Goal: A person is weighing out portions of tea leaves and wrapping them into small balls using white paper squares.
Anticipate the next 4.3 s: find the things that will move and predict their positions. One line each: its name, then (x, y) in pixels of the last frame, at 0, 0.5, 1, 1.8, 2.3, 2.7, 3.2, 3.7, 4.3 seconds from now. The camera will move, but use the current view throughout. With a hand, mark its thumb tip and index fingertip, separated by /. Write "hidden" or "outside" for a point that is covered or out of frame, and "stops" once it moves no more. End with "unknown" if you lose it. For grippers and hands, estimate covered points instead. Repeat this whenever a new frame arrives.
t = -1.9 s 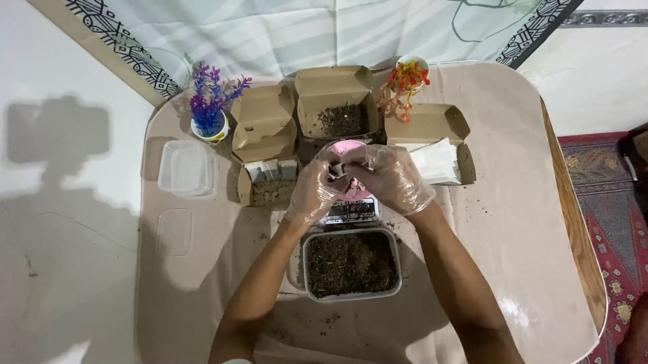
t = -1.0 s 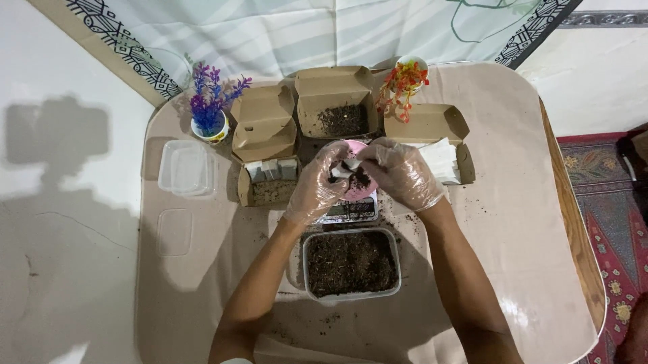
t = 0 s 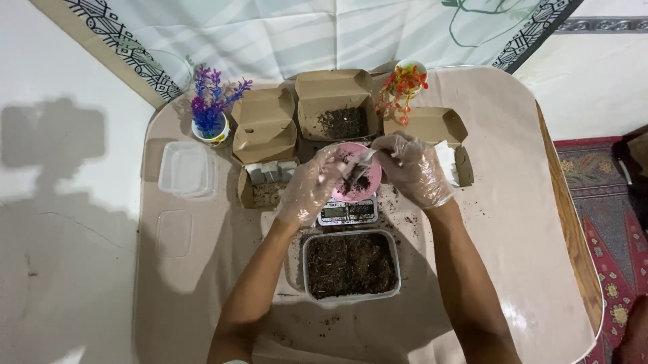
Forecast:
small white paper tea pouch: (359, 167) (354, 166) (354, 166) (350, 168) (342, 163) (339, 164) (342, 172) (357, 165) (341, 177)
left hand: (340, 175)/(341, 148) (342, 177)/(346, 170) (339, 171)/(345, 154) (336, 159)/(336, 144) (318, 150)/(315, 136) (316, 148)/(314, 134) (339, 165)/(343, 151) (340, 163)/(336, 139) (333, 164)/(338, 154)
right hand: (377, 152)/(370, 146) (371, 155)/(370, 145) (377, 153)/(370, 148) (371, 169)/(367, 161) (373, 172)/(369, 163) (368, 175)/(363, 168) (349, 177)/(341, 155) (362, 161)/(361, 157) (352, 171)/(342, 157)

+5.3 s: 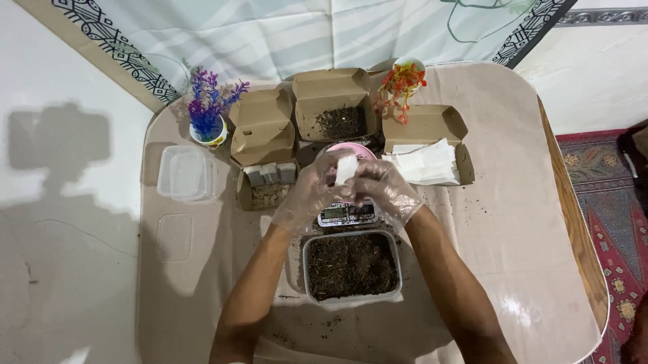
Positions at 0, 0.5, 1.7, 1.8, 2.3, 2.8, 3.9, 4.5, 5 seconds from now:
small white paper tea pouch: (345, 170) (326, 178) (327, 173) (326, 172) (329, 173) (336, 178) stops
left hand: (356, 194)/(347, 156) (361, 182)/(351, 169) (341, 175)/(332, 167) (337, 177)/(329, 169) (343, 180)/(333, 171) (347, 187)/(338, 177) stops
right hand: (349, 182)/(347, 183) (353, 186)/(348, 181) (342, 201)/(342, 173) (346, 188)/(345, 178) (354, 175)/(350, 170) (341, 176)/(338, 168) (354, 176)/(351, 172) (342, 175)/(340, 168) (351, 170)/(353, 161)

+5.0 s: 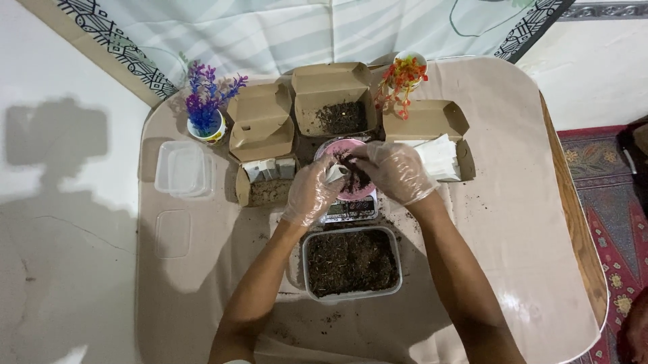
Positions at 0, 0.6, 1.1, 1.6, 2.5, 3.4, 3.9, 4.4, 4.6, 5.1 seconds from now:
small white paper tea pouch: (335, 173) (334, 170) (332, 170) (332, 172) (318, 163) (325, 167) (331, 174) stops
left hand: (342, 182)/(336, 170) (335, 179)/(330, 170) (356, 169)/(350, 164) (356, 175)/(347, 161) (337, 158)/(332, 157) (346, 167)/(335, 165) (354, 177)/(342, 161) (349, 172)/(341, 160) stops
right hand: (351, 165)/(353, 157) (351, 173)/(352, 164) (347, 155)/(347, 150) (333, 163)/(328, 162) (344, 179)/(345, 167) (352, 170)/(349, 166) (342, 164)/(334, 160) (349, 161)/(348, 154) (345, 195)/(351, 168) (355, 173)/(354, 172)

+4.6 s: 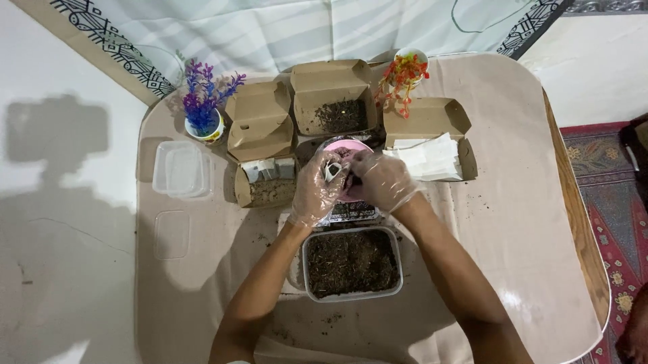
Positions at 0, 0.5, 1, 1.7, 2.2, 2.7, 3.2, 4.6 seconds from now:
small white paper tea pouch: (332, 171) (332, 172) (333, 171) (336, 174) (333, 172) (334, 173) (335, 173) (350, 155)
right hand: (346, 195)/(351, 168) (355, 172)/(354, 171) (344, 164)/(343, 161) (358, 150)/(354, 149) (358, 172)/(359, 173) (345, 162)/(346, 160) (346, 164)/(338, 157) (362, 157)/(367, 155)

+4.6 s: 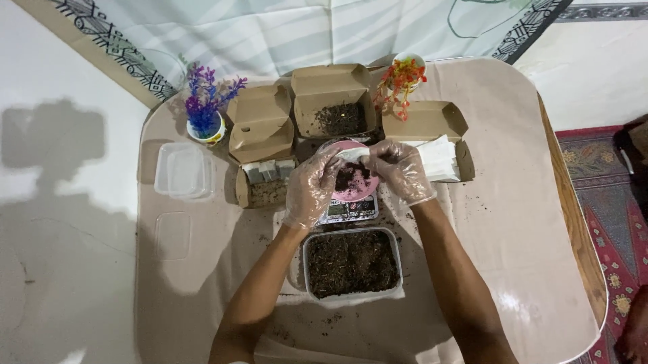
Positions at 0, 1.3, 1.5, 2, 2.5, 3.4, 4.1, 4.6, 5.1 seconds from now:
small white paper tea pouch: (351, 156) (354, 171) (353, 170) (349, 169) (348, 177) (358, 215) (355, 251) (252, 191) (254, 185)
left hand: (340, 166)/(339, 153) (343, 169)/(347, 159) (354, 176)/(352, 161) (349, 175)/(349, 168) (350, 172)/(348, 165) (355, 208)/(358, 204) (359, 262)/(354, 253) (245, 190)/(247, 185) (243, 173)/(247, 189)
right hand: (363, 158)/(367, 156) (364, 166)/(366, 161) (360, 173)/(364, 168) (354, 165)/(353, 151) (350, 174)/(347, 165) (364, 214)/(359, 211) (359, 255)/(355, 248) (398, 264)/(396, 258) (403, 269)/(402, 263)

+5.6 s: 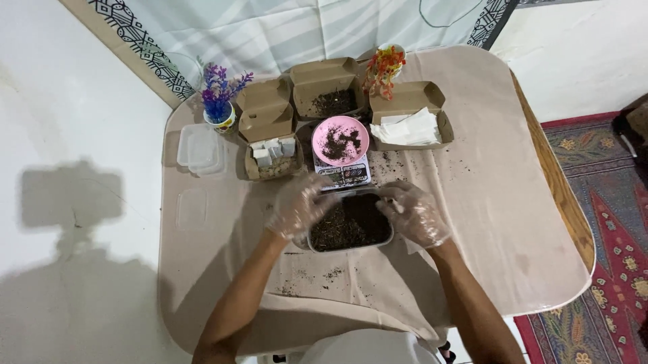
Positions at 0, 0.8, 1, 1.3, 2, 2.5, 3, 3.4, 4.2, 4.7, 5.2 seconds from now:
left hand: (338, 196)/(333, 184) (351, 261)/(349, 200) (354, 258)/(350, 199) (353, 261)/(349, 197) (354, 261)/(347, 195) (353, 260)/(346, 194) (350, 258)/(345, 193) stops
right hand: (376, 204)/(375, 194) (339, 246)/(341, 229) (333, 222)/(346, 221) (325, 237)/(331, 229) (325, 245)/(327, 237) (333, 243)/(327, 239) (344, 233)/(334, 234) (346, 223)/(336, 227) (354, 242)/(341, 219) (352, 221)/(348, 208) (349, 228)/(352, 220)

